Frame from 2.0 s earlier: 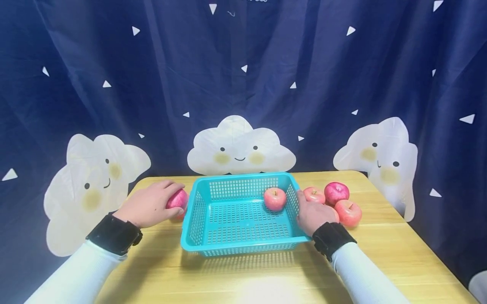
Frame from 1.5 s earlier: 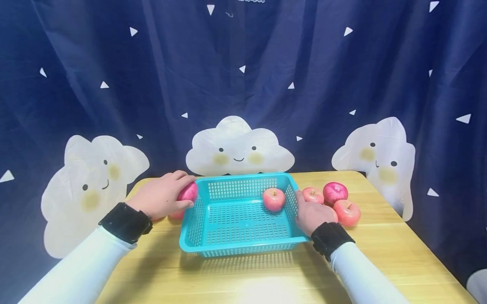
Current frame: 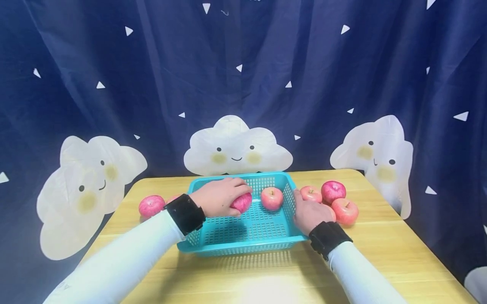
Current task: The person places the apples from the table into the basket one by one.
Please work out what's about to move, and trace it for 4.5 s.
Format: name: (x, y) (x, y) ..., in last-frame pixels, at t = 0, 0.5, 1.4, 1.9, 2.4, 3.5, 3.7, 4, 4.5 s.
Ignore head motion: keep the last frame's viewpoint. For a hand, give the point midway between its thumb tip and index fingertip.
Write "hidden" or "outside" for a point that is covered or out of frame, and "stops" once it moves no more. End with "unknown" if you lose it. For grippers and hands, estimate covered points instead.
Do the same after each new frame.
red onion: (240, 201) (260, 212) (279, 227) stops
left hand: (245, 206) (265, 216) (284, 231) (285, 235) (286, 234) (277, 233) (272, 230) (260, 225) (241, 220)

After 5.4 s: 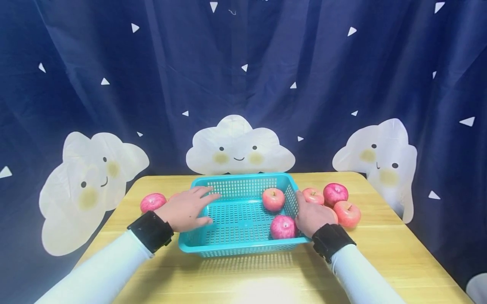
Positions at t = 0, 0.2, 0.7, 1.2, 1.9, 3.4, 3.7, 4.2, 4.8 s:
left hand: (215, 209) (208, 206) (189, 201) (178, 199) (181, 201) (190, 203) (190, 205) (186, 209) (184, 207)

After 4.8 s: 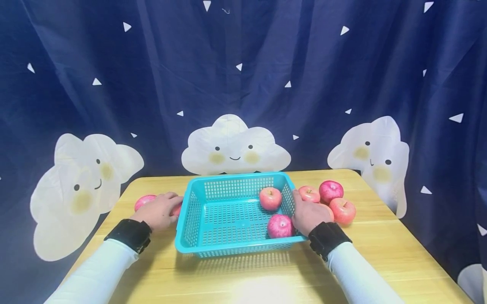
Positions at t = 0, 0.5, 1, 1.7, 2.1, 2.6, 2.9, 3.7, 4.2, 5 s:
pinkish-red apple: (174, 209) (173, 205) (175, 196) (190, 190) (206, 191) (221, 197) (231, 200) (257, 213) (261, 215) (262, 216)
left hand: (181, 208) (176, 204) (179, 196) (196, 190) (211, 194) (228, 200) (237, 203) (263, 216) (268, 218) (270, 220)

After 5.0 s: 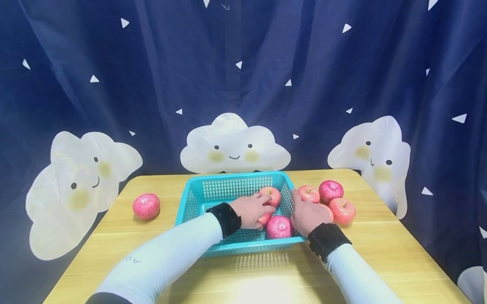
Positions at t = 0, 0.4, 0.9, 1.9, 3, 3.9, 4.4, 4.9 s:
left hand: (269, 220) (266, 218) (245, 213) (213, 201) (170, 201) (157, 207) stops

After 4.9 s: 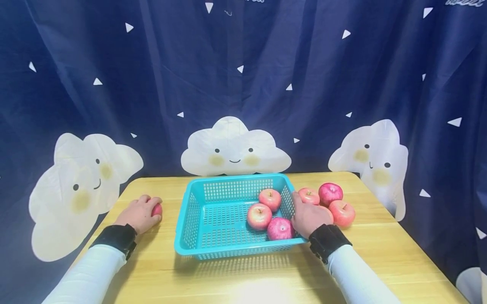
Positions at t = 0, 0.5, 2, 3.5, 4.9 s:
red onion: (151, 209) (158, 213) (197, 183) (245, 198) (244, 202)
left hand: (158, 210) (163, 212) (202, 185) (250, 202) (251, 204)

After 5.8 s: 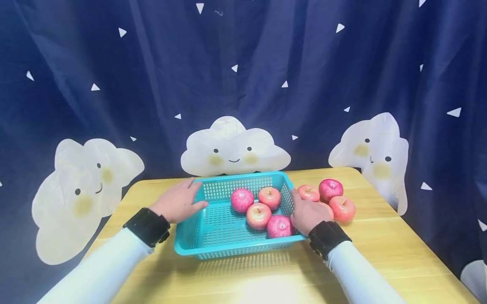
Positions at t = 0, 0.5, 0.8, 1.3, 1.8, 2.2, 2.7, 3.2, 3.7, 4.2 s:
left hand: (202, 194) (195, 214) (197, 222) (196, 226) stops
right hand: (293, 202) (293, 203) (293, 203) (293, 203) (293, 203) (294, 198) (311, 205) (306, 211) (311, 216) (314, 220)

